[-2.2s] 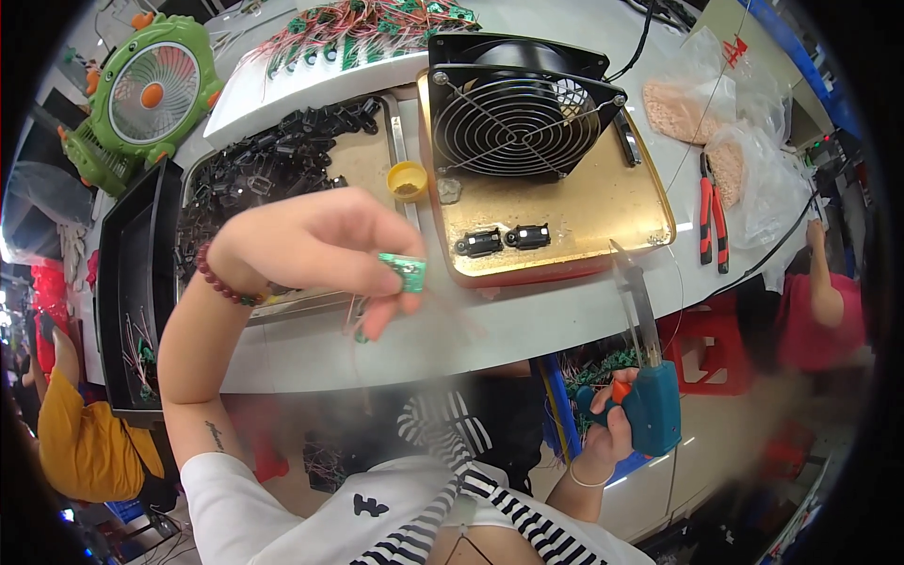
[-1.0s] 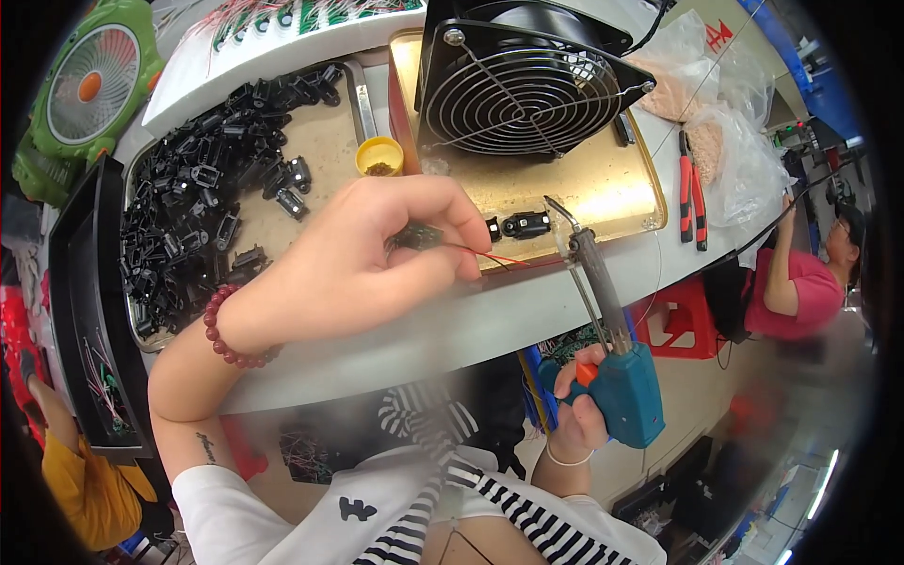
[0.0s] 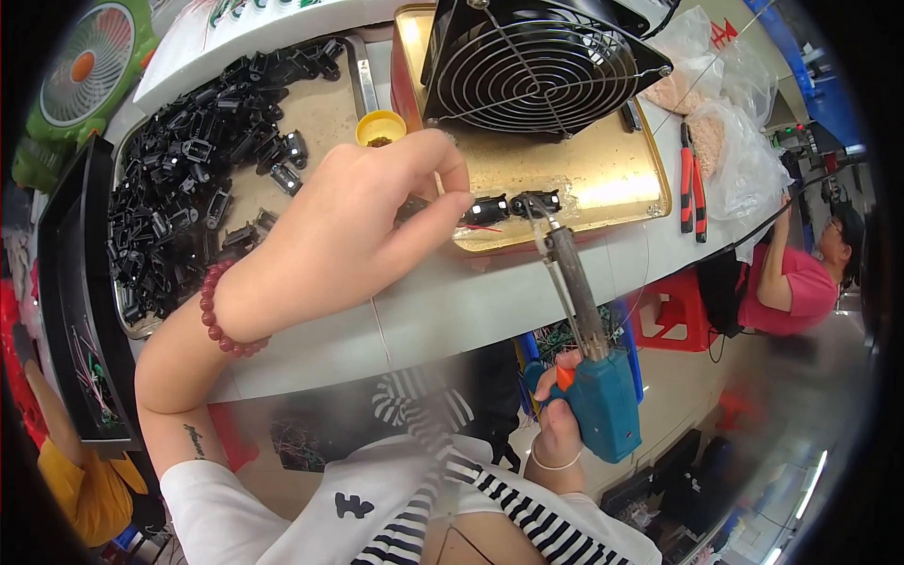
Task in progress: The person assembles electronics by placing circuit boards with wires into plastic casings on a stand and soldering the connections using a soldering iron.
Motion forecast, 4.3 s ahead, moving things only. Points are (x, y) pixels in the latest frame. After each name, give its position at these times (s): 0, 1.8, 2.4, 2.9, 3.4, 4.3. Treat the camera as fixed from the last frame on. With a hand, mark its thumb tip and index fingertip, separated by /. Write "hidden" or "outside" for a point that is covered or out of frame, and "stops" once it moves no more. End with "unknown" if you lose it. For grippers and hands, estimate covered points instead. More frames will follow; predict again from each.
right hand: (554, 403)/(562, 363) (533, 377)/(538, 375) (549, 408)/(562, 359) (544, 400)/(544, 379) (536, 388)/(542, 377) (528, 403)/(549, 357)

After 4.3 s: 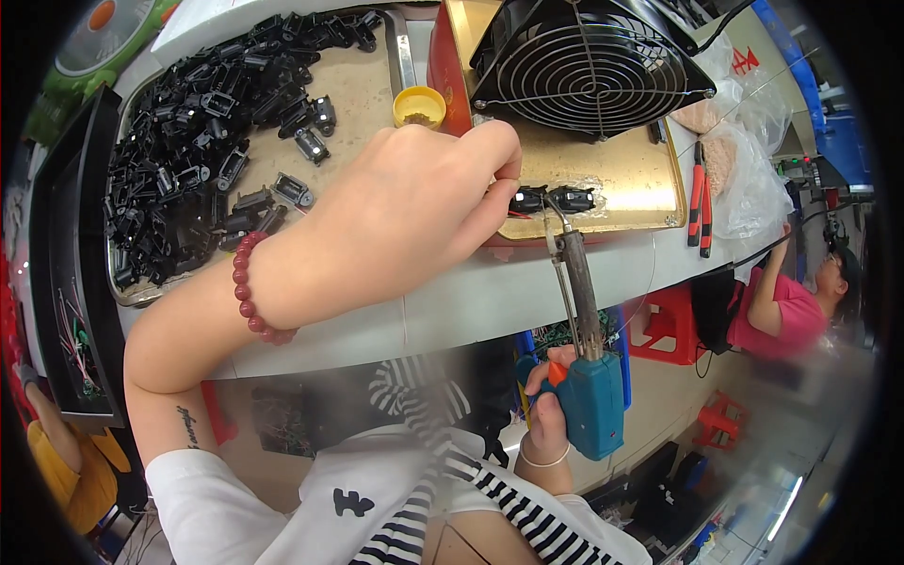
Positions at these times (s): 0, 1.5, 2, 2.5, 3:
teal soldering gun: (592, 370) (610, 373) (593, 372) stops
left hand: (495, 190)/(490, 175) (461, 197)/(472, 180) (472, 192)/(471, 179) stops
right hand: (536, 397)/(557, 353) (557, 410)/(575, 350) (535, 393)/(545, 379) (532, 391)/(554, 367) (532, 394)/(551, 377)

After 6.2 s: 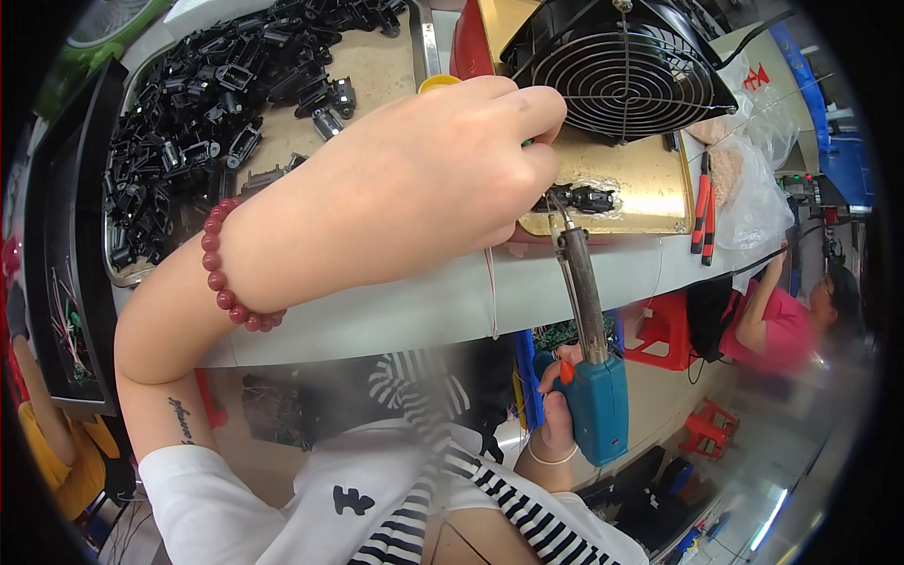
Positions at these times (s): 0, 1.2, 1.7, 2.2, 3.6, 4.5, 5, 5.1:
teal soldering gun: (597, 373) (619, 376) (646, 345) (637, 343) (631, 363) (628, 352) stops
green circuit board with wires: (528, 143) hidden (44, 259) (84, 331) hidden hidden hidden hidden
left hand: (491, 181)/(498, 170) (515, 207)/(521, 168) (55, 252)/(75, 242) (89, 346)/(90, 350) outside outside outside outside
right hand: (548, 387)/(559, 361) (575, 399)/(591, 350) (606, 363)/(624, 317) (601, 361)/(616, 313) (588, 389)/(605, 342) (585, 377)/(610, 341) stops

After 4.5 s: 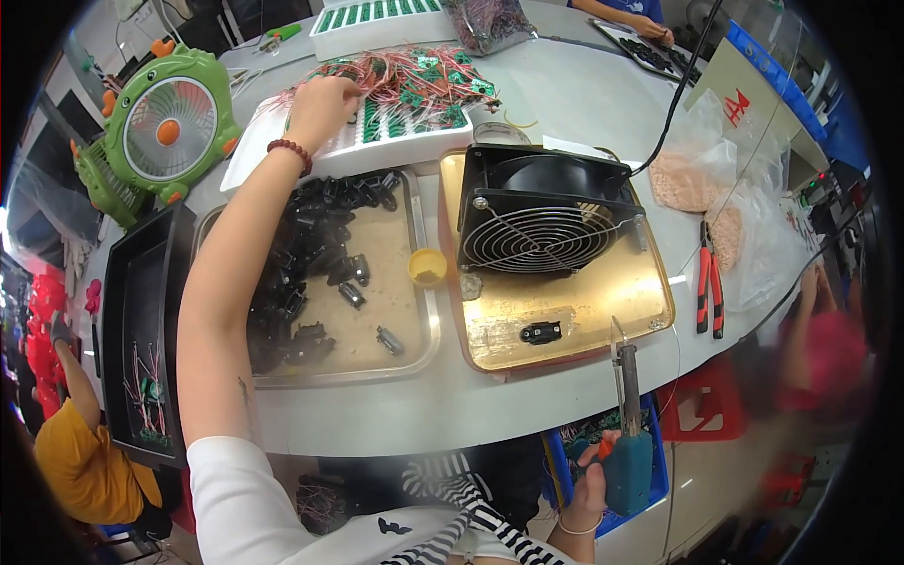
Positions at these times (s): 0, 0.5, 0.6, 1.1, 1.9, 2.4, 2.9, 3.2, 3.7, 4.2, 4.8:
green circuit board with wires: hidden (339, 50) (313, 35) (275, 160) (405, 310) (407, 308) (401, 318) (394, 287) (381, 248) stops
left hand: (355, 100)/(351, 99) (339, 66)/(340, 70) (318, 55)/(323, 53) (281, 176)/(283, 142) (429, 338)/(420, 322) (422, 341)/(429, 327) (418, 334)/(420, 338) (414, 303)/(410, 304) (405, 256)/(384, 251) stops

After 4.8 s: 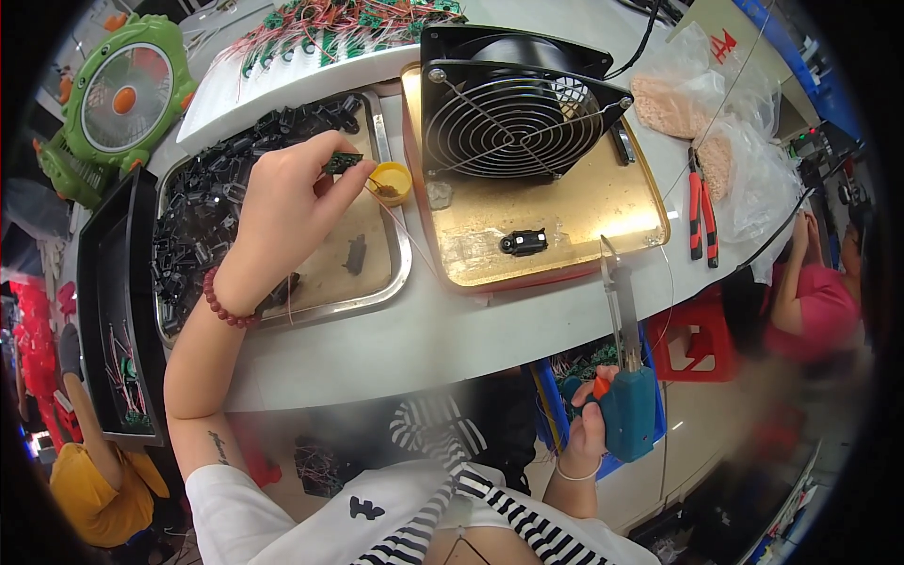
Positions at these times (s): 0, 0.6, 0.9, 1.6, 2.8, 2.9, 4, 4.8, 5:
green circuit board with wires: (342, 164) (318, 196) (314, 206) (331, 256) hidden hidden hidden hidden hidden
left hand: (367, 170)/(344, 166) (346, 204)/(344, 206) (340, 229)/(347, 211) (385, 288)/(387, 270) (526, 249)/(506, 246) (530, 245)/(509, 244) (517, 221)/(496, 223) (519, 228)/(502, 226) (522, 222)/(504, 220)
right hand: (585, 411)/(610, 366) (587, 410)/(612, 368) (587, 410)/(612, 369) (591, 417)/(619, 373) (585, 415)/(610, 370) (586, 415)/(609, 368) (575, 420)/(595, 378) (574, 418)/(591, 376) (573, 418)/(584, 380)

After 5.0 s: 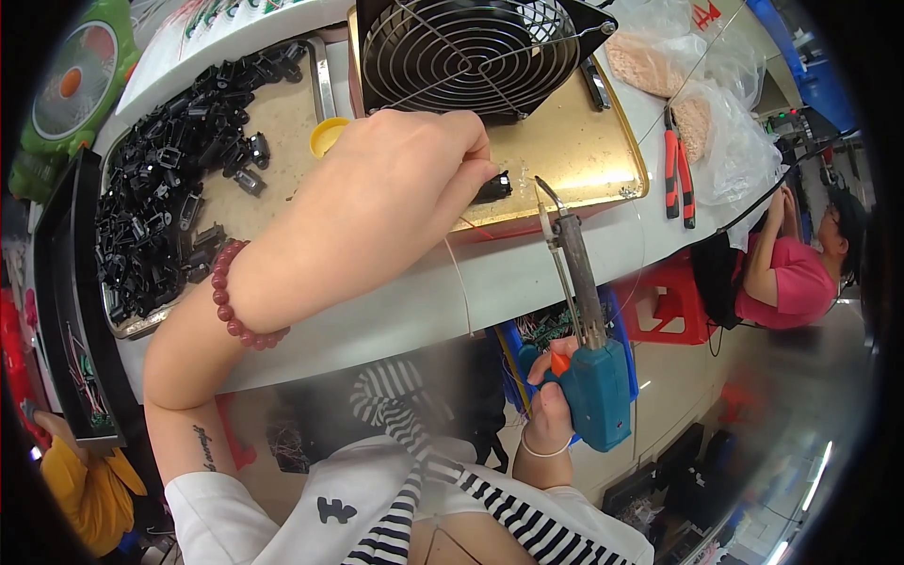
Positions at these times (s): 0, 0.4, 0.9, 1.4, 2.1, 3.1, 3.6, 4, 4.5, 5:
teal soldering gun: (596, 360) (585, 356) (579, 353) (579, 352) (578, 352) (597, 358) (601, 355) (600, 355) (575, 357) (568, 360)
right hand: (546, 388)/(556, 345) (535, 371)/(539, 360) (528, 376)/(535, 366) (526, 376)/(535, 365) (524, 375)/(536, 353) (541, 387)/(557, 341) (546, 386)/(568, 331) (548, 383)/(567, 331) (522, 380)/(535, 361) (523, 377)/(543, 354)

